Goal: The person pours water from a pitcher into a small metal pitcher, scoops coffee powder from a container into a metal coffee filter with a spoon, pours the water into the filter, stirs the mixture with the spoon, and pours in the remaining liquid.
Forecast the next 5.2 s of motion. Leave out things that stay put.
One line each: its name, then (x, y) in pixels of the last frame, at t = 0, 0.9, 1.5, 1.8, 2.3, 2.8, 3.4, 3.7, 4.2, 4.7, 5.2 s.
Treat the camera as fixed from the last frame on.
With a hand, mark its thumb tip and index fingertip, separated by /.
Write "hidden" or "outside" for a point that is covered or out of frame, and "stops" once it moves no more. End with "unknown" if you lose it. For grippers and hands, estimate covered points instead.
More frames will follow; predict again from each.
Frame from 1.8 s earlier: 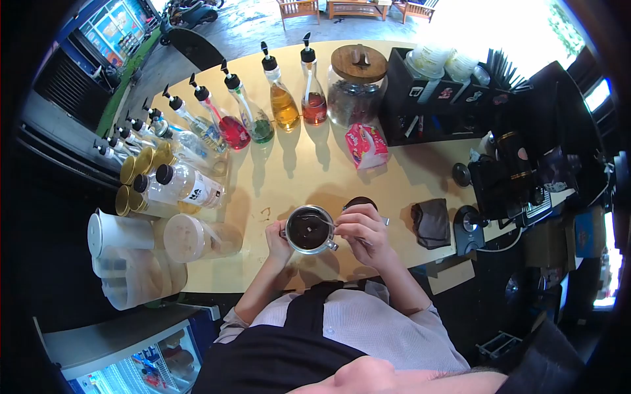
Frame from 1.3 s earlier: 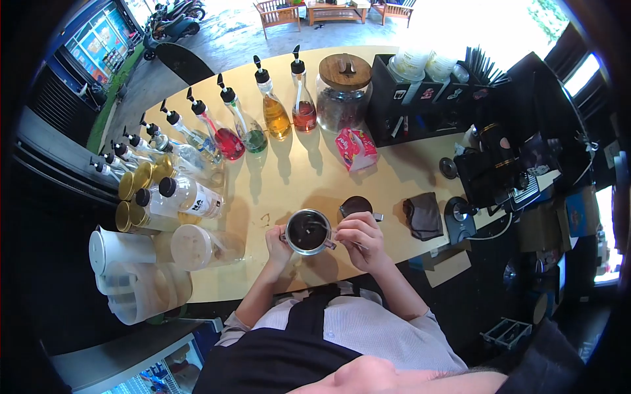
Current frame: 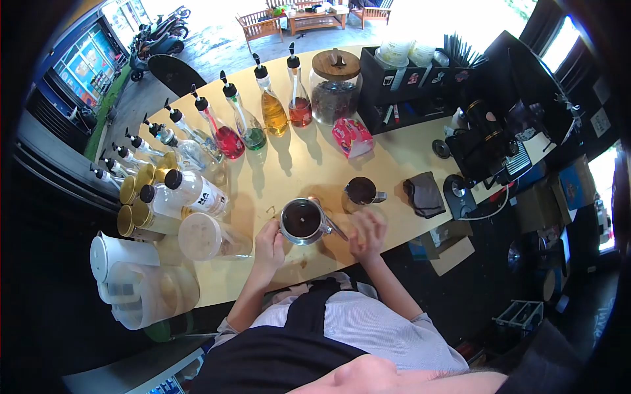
small metal pitcher: (360, 193) (354, 195) (337, 194) (334, 194) (333, 192) (328, 187) (329, 193) (334, 193) (327, 188) (325, 191) (332, 193)
left hand: (280, 232)/(281, 231) (285, 222)/(295, 223) (289, 223)/(296, 221) (290, 223)/(296, 225) (288, 224)/(295, 222) (287, 223)/(295, 223) stops
right hand: (350, 230)/(351, 215) (379, 173)/(377, 190) (356, 156)/(366, 181) (352, 156)/(359, 179) (349, 155)/(357, 176) (343, 148)/(352, 170) (343, 150)/(352, 174) (350, 153)/(356, 175) (342, 146)/(351, 170) (339, 147)/(346, 172) (347, 151)/(353, 175)

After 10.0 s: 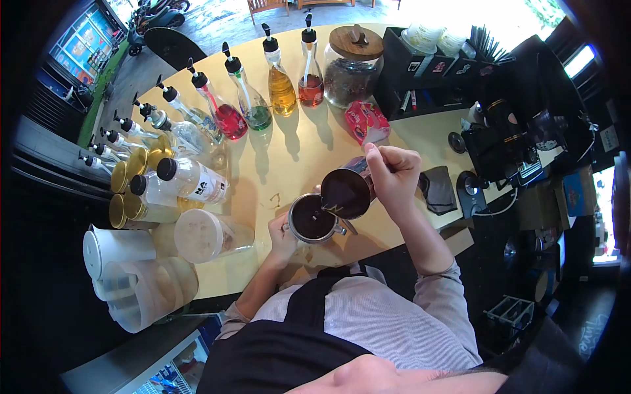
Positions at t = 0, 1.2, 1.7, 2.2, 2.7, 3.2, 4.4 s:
small metal pitcher: (348, 189) (344, 187) (341, 192) (348, 189) (342, 192) (345, 193) (374, 183)
right hand: (369, 146)/(380, 174) (365, 143)/(376, 170) (360, 147)/(377, 173) (368, 147)/(380, 173) (362, 147)/(379, 172) (367, 150)/(382, 175) (401, 167)/(399, 184)

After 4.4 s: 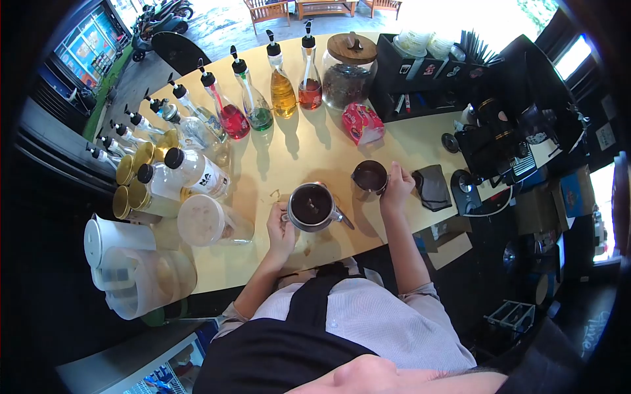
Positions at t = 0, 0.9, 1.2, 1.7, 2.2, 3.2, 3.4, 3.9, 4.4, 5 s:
long metal spoon: (341, 215) (341, 215) (341, 215) (342, 216) (339, 207) (357, 188) (355, 184) (353, 177) (363, 167) (334, 186)
left hand: (291, 218)/(292, 208) (318, 233)/(283, 201) (325, 230)/(292, 196) (325, 224)/(293, 198) (324, 222)/(292, 198) (325, 237)/(298, 189) (327, 236)/(296, 184) (329, 224)/(303, 184) stops
right hand: (394, 162)/(393, 178) (406, 192)/(413, 192) (353, 226)/(360, 213) (343, 224)/(349, 216) (349, 219)/(353, 217) (371, 192)/(366, 189) (373, 189)/(368, 186) (373, 180)/(367, 178) (406, 167)/(393, 162) (347, 187)/(346, 185)

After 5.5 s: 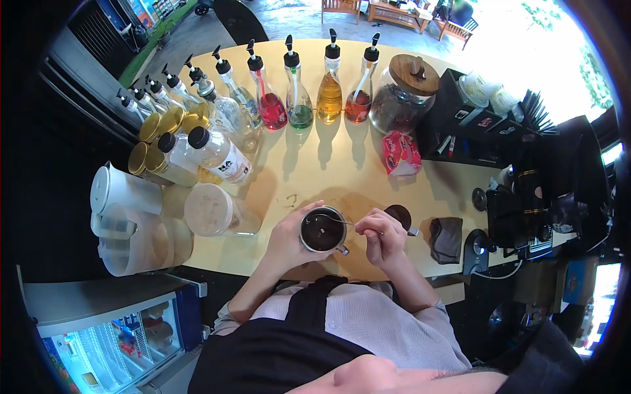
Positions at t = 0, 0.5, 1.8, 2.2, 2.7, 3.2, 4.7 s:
long metal spoon: (348, 224) (348, 231) stops
right hand: (360, 228)/(362, 224) (362, 239)/(361, 231) (354, 249)/(356, 240) (355, 252)/(357, 243) (356, 252)/(357, 243) (357, 252)/(359, 242) (359, 246)/(360, 238)

